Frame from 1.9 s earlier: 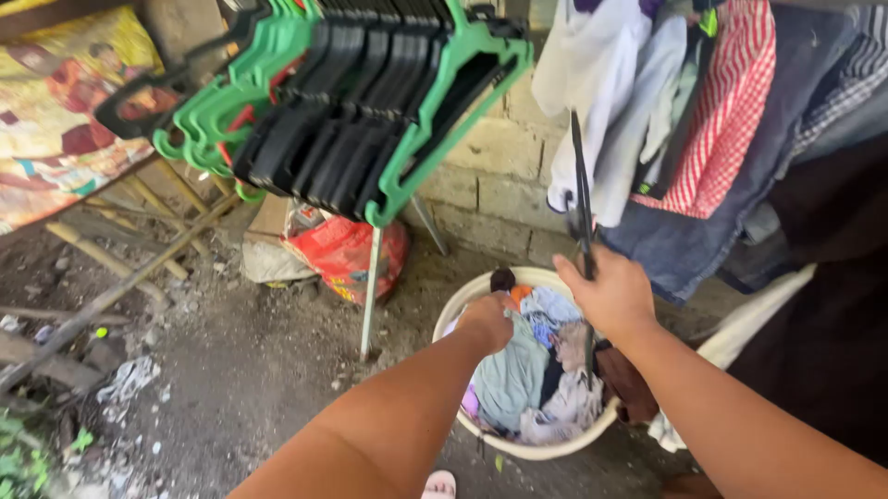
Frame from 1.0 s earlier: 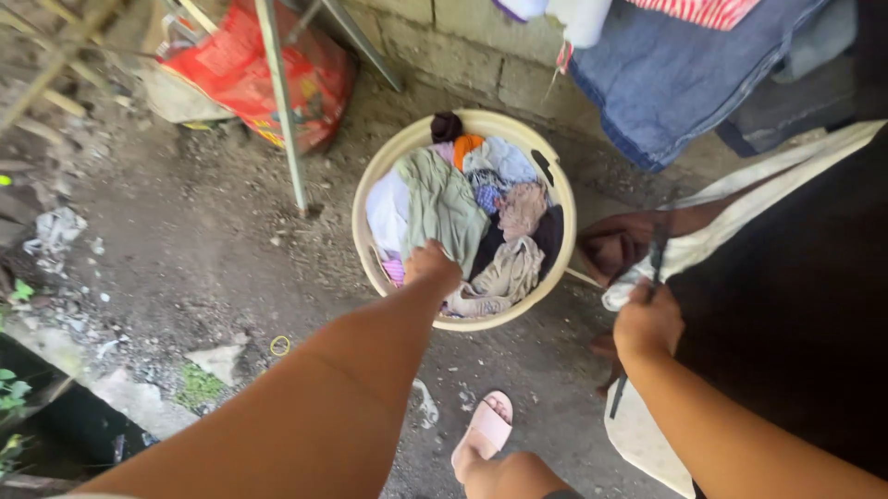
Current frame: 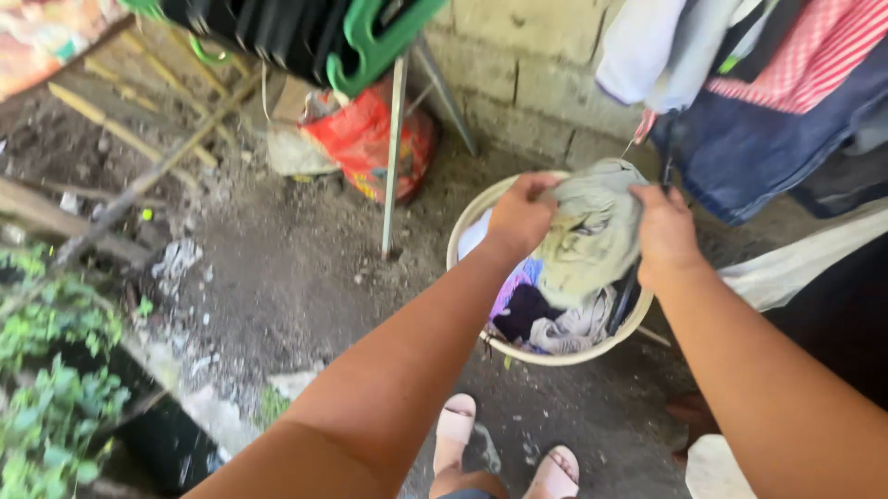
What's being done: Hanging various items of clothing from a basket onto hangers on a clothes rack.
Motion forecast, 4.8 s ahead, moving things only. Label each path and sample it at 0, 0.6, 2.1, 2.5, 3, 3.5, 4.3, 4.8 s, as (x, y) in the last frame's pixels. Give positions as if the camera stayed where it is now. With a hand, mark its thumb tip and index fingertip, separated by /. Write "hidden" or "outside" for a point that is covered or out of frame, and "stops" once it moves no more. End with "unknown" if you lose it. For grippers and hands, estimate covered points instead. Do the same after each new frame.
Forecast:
black plastic hanger: (649, 229) (863, 150) outside outside outside (871, 126) outside outside
light green T-shirt: (590, 233) (705, 153) (829, 138) (665, 210) (616, 206) (692, 180) (755, 150) (783, 154)
left hand: (560, 182)/(562, 176) outside/(714, 10) outside (692, 22)/(734, 34) outside outside outside outside
right hand: (641, 184)/(635, 181) (812, 119)/(826, 98) outside outside outside (844, 52)/(807, 55) outside outside

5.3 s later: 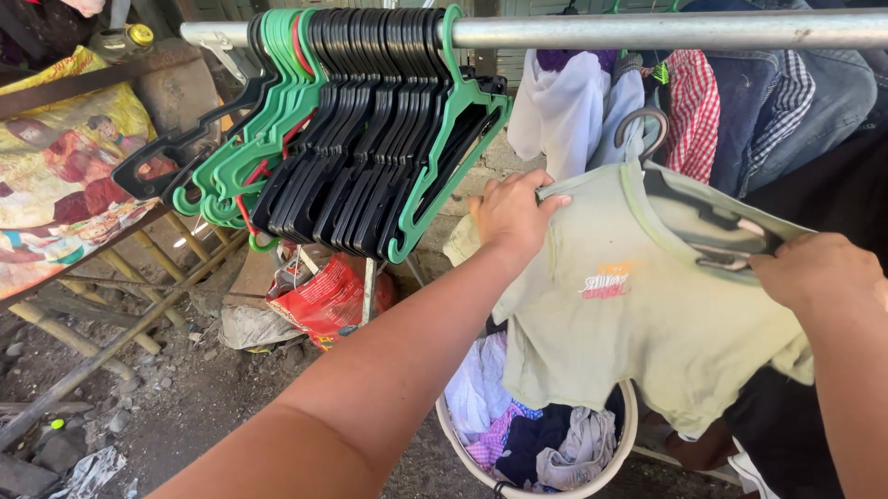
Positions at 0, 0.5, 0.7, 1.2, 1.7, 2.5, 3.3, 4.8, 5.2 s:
black plastic hanger: (680, 211) (734, 175) (766, 169) (846, 184) outside outside hidden hidden hidden
light green T-shirt: (645, 298) (690, 300) (703, 302) (741, 313) (836, 301) (887, 337) outside stops
green plastic hanger: (451, 146) (451, 146) (451, 146) (451, 146) (451, 146) (451, 146) (451, 146) (703, 462) (676, 455)
left hand: (567, 201)/(548, 189) (628, 195)/(613, 183) (638, 182)/(625, 172) (617, 169)/(614, 160) (737, 221)/(740, 167) outside (644, 282)/(643, 232) (570, 493)/(575, 468) (591, 467)/(587, 446)
right hand: (750, 263)/(787, 259) (722, 202)/(760, 163) (782, 189)/(838, 172) outside outside outside (756, 225)/(753, 203) (700, 455)/(691, 452) (662, 452)/(673, 478)

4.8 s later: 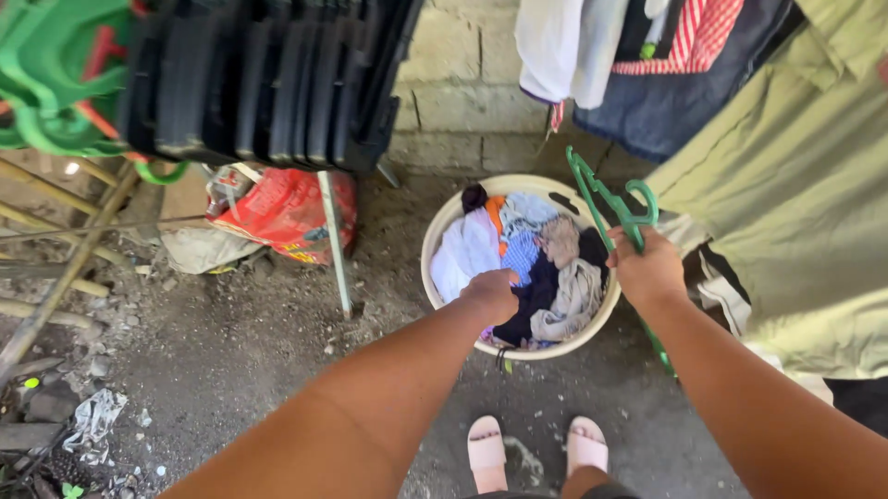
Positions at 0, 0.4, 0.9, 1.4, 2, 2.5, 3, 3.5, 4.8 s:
green plastic hanger: (624, 243) (602, 246) (601, 225) (616, 206) (767, 115) outside (887, 37) (825, 15) (854, 20)
blue gingham top: (520, 255) (520, 255) (516, 256) (547, 204) (687, 109) (788, 216) (670, 161) (621, 137) (663, 150)
left hand: (510, 302)/(514, 280) (531, 276)/(526, 259) (524, 284)/(520, 281) (537, 172)/(525, 174) outside (705, 186)/(713, 138) outside outside (683, 46)/(619, 7)
right hand: (622, 237)/(614, 237) (591, 245)/(601, 265) (597, 233)/(603, 252) (596, 222)/(609, 226) (742, 98)/(723, 104) outside outside/(837, 15) (769, 26)/(739, 18) (804, 40)/(749, 20)

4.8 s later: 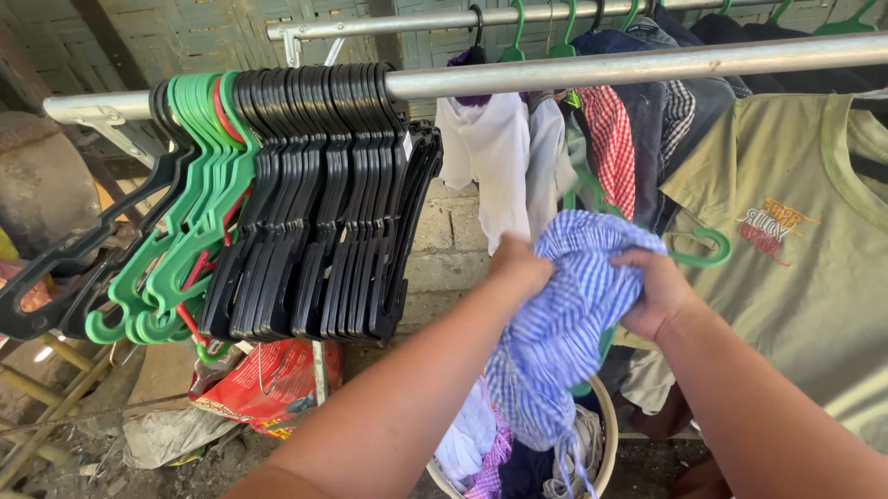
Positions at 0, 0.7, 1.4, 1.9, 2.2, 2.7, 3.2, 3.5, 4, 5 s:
green plastic hanger: (631, 249) (640, 354) (642, 261) (606, 229) (598, 229) (603, 273) (780, 262) (723, 248) (661, 299) (649, 311)
blue gingham top: (566, 312) (575, 298) (581, 296) (592, 313) (583, 303) (569, 314) (574, 332) (581, 331) (541, 312) (469, 344)
left hand: (559, 261)/(527, 241) (509, 165)/(559, 144) (522, 202)/(551, 206) (587, 243)/(597, 247) (577, 234)/(570, 239) (514, 201)/(535, 214) (504, 281)/(442, 253) (557, 311)/(548, 235) (542, 281)/(515, 224) (511, 273)/(488, 260)
right hand: (610, 259)/(588, 249) (606, 322)/(591, 334) (617, 271)/(612, 265) (597, 238)/(591, 230) (594, 260)/(593, 251) (570, 275)/(575, 260) (746, 286)/(778, 280) (707, 290)/(717, 274) (627, 273)/(627, 277) (651, 294)/(639, 310)

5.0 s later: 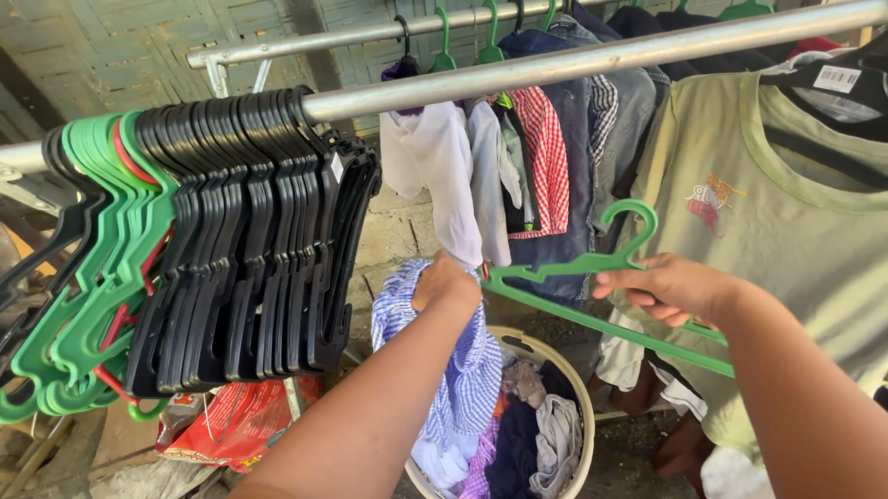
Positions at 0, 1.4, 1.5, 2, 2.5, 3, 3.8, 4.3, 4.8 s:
green plastic hanger: (604, 291) (546, 267) (558, 272) (545, 286) (537, 288) (465, 257) (461, 250) (435, 251) (457, 215)
blue gingham top: (437, 347) (459, 298) (462, 303) (464, 312) (470, 321) (502, 311) (496, 325) (507, 343) (539, 315)
left hand: (470, 270)/(447, 260) (498, 240)/(512, 212) (500, 242)/(516, 213) (488, 257)/(503, 226) (479, 262)/(494, 232) (412, 258)/(422, 226) (419, 258)/(428, 221) (404, 258)/(404, 225) (477, 254)/(435, 212)
right hand: (603, 274)/(595, 291) (584, 272)/(557, 302) (588, 251)/(546, 316) (535, 257)/(505, 301) (542, 265)/(544, 279) (619, 287)/(636, 262) (575, 252)/(576, 217) (558, 277)/(546, 281) (551, 228)/(541, 235)

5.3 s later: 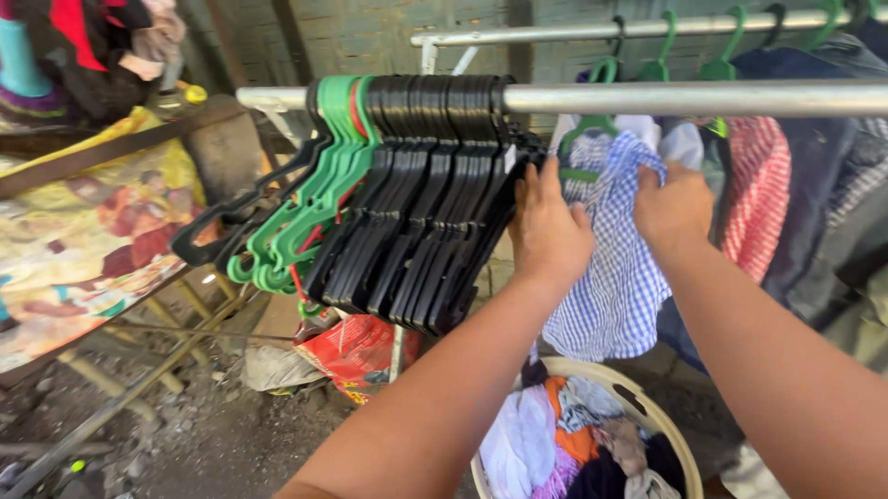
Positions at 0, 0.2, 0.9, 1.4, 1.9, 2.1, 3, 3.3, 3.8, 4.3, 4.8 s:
green plastic hanger: (594, 139) (590, 92) (577, 90) (577, 90) (577, 90) (577, 90) hidden hidden hidden hidden hidden
blue gingham top: (610, 256) (592, 212) (575, 200) stops
black plastic hanger: (499, 222) (499, 222) (499, 222) (527, 242) (560, 246) (586, 267) (729, 496) outside outside outside (706, 434)
dark garment: (599, 480) (599, 480) (599, 480) (599, 480) (599, 480) (599, 480) (599, 480) (599, 480) outside outside (660, 433)
left hand: (579, 209)/(549, 158) (574, 209)/(553, 165) (574, 271)/(576, 243) (570, 376)/(574, 342) (563, 381)/(570, 340) (574, 382)/(584, 344) outside outside outside (625, 443)/(621, 431) (681, 328)/(664, 316)
right hand: (641, 170)/(652, 172) (624, 124)/(635, 126) (581, 165)/(609, 152) (527, 188)/(533, 235) (564, 194)/(563, 230) (580, 241)/(592, 271) outside outside outside outside (685, 432)/(686, 414)

